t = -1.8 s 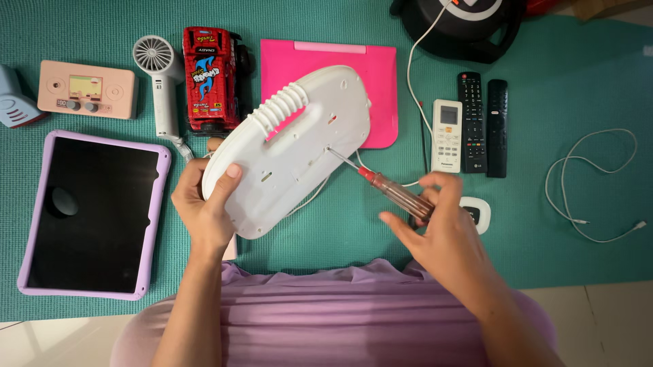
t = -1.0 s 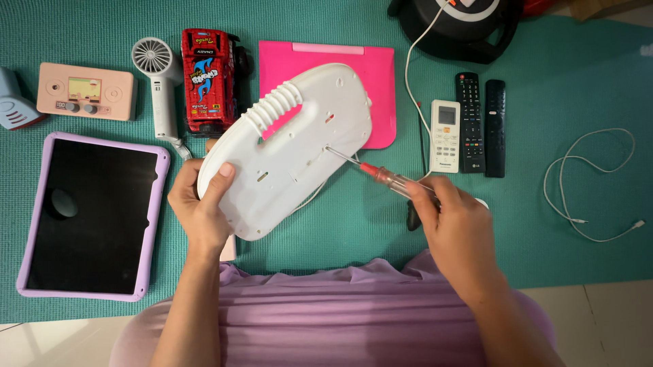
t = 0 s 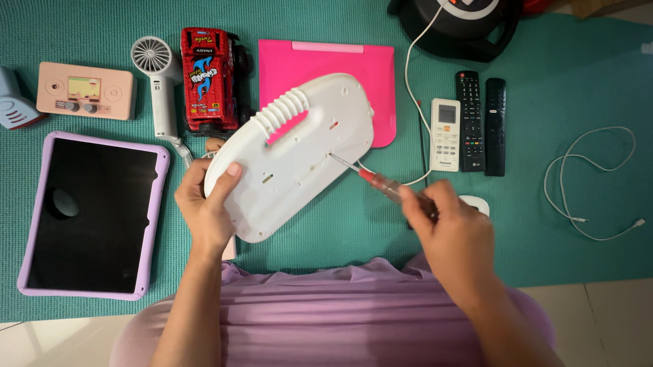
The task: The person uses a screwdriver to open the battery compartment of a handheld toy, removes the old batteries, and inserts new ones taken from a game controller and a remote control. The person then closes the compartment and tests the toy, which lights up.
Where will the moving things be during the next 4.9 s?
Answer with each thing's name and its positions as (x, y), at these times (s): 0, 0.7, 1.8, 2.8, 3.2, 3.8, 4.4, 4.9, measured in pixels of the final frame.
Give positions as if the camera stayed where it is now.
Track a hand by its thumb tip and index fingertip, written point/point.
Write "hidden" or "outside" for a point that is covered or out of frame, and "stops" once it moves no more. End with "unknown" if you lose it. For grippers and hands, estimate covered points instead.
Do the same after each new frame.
white toy piano with colored keys: (291, 158) (291, 157) (294, 159) (298, 166) (292, 162) (288, 159) (265, 124) (376, 183)
red-collared screwdriver: (385, 186) (390, 185) (396, 181) (396, 186) (388, 187) (384, 183) (369, 207) (410, 274)
left hand: (235, 168)/(230, 174) (235, 165)/(230, 174) (237, 167)/(232, 175) (239, 169)/(235, 177) (234, 166)/(230, 176) (231, 164)/(229, 172) (168, 152)/(186, 140) (283, 188)/(323, 187)
right hand: (404, 195)/(427, 202) (402, 202)/(426, 187) (417, 188)/(434, 169) (419, 190)/(436, 199) (389, 206)/(416, 209) (399, 188)/(408, 217) (374, 215)/(387, 212) (365, 202)/(364, 181)

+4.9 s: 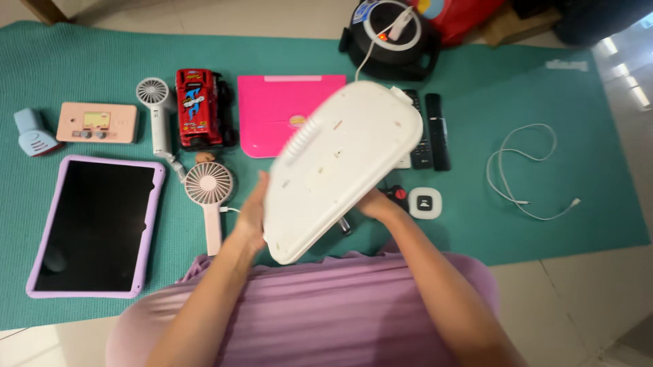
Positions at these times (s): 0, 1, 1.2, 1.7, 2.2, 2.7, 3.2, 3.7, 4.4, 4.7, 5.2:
white toy piano with colored keys: (342, 171) (475, 152) (411, 142) (334, 111) (309, 145) (307, 174) (297, 182) (296, 183) (310, 184) stops
red-collared screwdriver: (344, 223) (344, 223) (344, 223) (332, 215) (284, 243) (281, 249) (268, 249) stops
light blue toy scanner: (34, 134) (34, 134) (34, 134) (34, 134) (34, 134) (34, 134) (34, 134) (34, 134) (34, 134) (17, 112) (8, 120)
white fan charging cable: (359, 69) (359, 69) (359, 69) (357, 175) (365, 175) (380, 152) (370, 166) (368, 170) (382, 169) stops
left hand: (263, 174)/(297, 176) (387, 198)/(378, 187) (321, 170)/(302, 140) (323, 188)/(303, 159) (321, 240)/(336, 218) (322, 268)/(323, 259) (320, 250)/(324, 234) (321, 240)/(323, 229) (56, 125)/(38, 111) (51, 123)/(37, 115) (25, 135)/(5, 127)
right hand: (336, 192)/(336, 177) (511, 150)/(502, 152) (461, 129)/(471, 121) (362, 89)/(377, 68) (297, 123)/(302, 98) (297, 150)/(303, 136) (293, 154)/(301, 140) (295, 150)/(302, 145) (138, 176)/(128, 167) (130, 185)/(116, 174) (142, 190)/(135, 183)

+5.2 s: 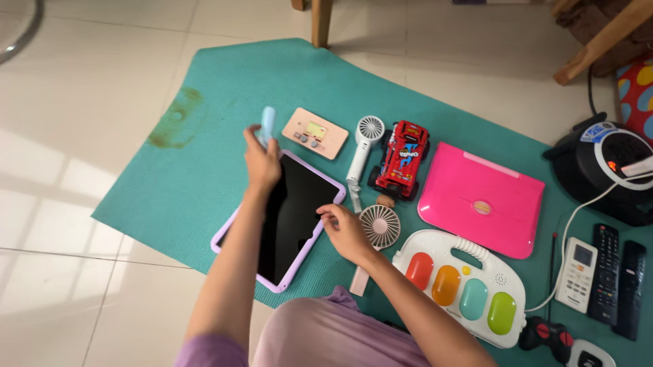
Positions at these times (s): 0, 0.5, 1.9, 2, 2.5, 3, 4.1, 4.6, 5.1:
red-collared screwdriver: (402, 332) (402, 332) (501, 304) (558, 304) (585, 295) (543, 292) (539, 296) (588, 315) (550, 349)
light blue toy scanner: (267, 126) (398, 247) (461, 258) (458, 258) (474, 259) (504, 281) (498, 282) (452, 259) (458, 256)
left hand: (271, 141)/(262, 129) (386, 241)/(387, 235) (480, 257)/(480, 242) (476, 255)/(476, 240) (476, 260)/(468, 228) (502, 283)/(499, 267) (502, 285)/(495, 273) (450, 230)/(474, 239) (460, 230)/(477, 238)
right hand: (324, 219)/(320, 210) (433, 252)/(423, 225) (495, 296)/(495, 296) (545, 295)/(544, 293) (570, 303)/(563, 290) (520, 294)/(529, 286) (501, 300)/(521, 293) (587, 326)/(583, 309) (534, 356)/(548, 345)

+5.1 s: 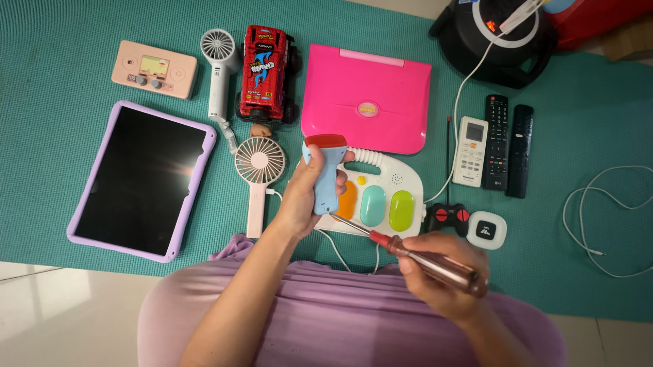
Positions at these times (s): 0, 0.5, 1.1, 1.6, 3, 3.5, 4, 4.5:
red-collared screwdriver: (406, 251) (402, 252) (393, 256) (399, 236) (380, 248) (381, 247) (380, 244) (374, 241)
left hand: (309, 144)/(341, 146) (315, 150)/(343, 148) (331, 155)/(348, 154) (341, 162)/(349, 163) (327, 162)/(346, 168) (314, 159)/(340, 166) (314, 158)/(334, 164) (314, 157)/(332, 162)
right hand: (402, 258)/(414, 242) (395, 258)/(411, 242) (388, 265)/(389, 249) (400, 252)/(388, 235) (386, 275)/(394, 249) (392, 247)/(385, 260) (379, 257)/(385, 240) (382, 259)/(381, 241)

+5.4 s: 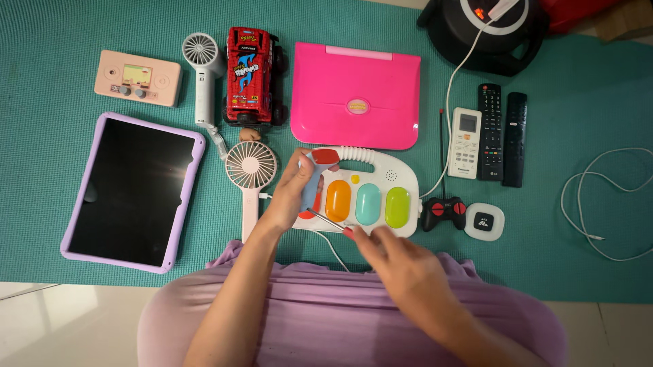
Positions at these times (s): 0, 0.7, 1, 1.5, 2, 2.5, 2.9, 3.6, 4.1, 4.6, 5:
red-collared screwdriver: (353, 236) (358, 243) (363, 248) (354, 238) (369, 251) (363, 248) (365, 243) (364, 247) (359, 242) (360, 238) (365, 250)
right hand: (371, 256)/(364, 233) (369, 263)/(366, 242) (365, 252)/(352, 251) (365, 267)/(353, 235) (377, 244)/(365, 258) (368, 264)/(359, 237) (369, 257)/(357, 237) (372, 251)/(362, 252) (365, 247)/(361, 243) (364, 252)/(367, 236) (370, 252)/(351, 247)

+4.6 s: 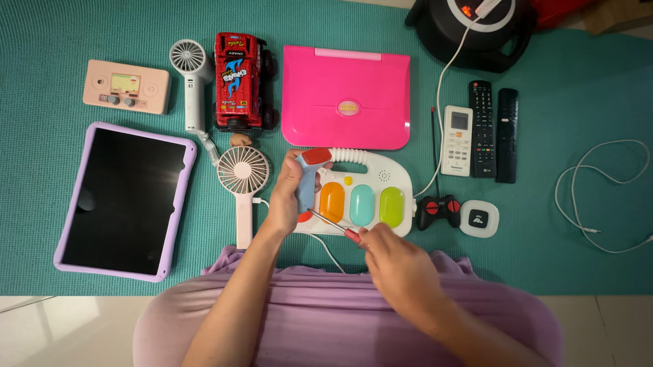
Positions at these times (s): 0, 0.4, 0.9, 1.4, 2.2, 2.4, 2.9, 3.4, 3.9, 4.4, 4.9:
red-collared screwdriver: (356, 238) (361, 249) (358, 238) (363, 229) (361, 235) (359, 234) (359, 243) (371, 233) (367, 234) stops
light blue toy scanner: (308, 179) (309, 182) (308, 182) (313, 183) (315, 184) (316, 184) (319, 187) (308, 182) (300, 175) (302, 178) (304, 179)
left hand: (288, 158)/(316, 158) (292, 162)/(317, 164) (289, 160)/(315, 164) (297, 164)/(321, 167) (298, 163)/(323, 167) (300, 164)/(323, 167) (307, 168)/(329, 167) (280, 158)/(320, 160) (276, 155)/(303, 154) (282, 158)/(307, 155) (287, 159)/(310, 158)
right hand: (360, 251)/(362, 235) (366, 251)/(348, 247) (361, 250)/(360, 223) (365, 243)/(363, 223) (363, 251)/(359, 231) (363, 250)/(360, 230) (362, 261)/(353, 238) (379, 248)/(372, 222) (370, 245)/(367, 222) (370, 248)/(366, 227) (370, 247)/(366, 227)

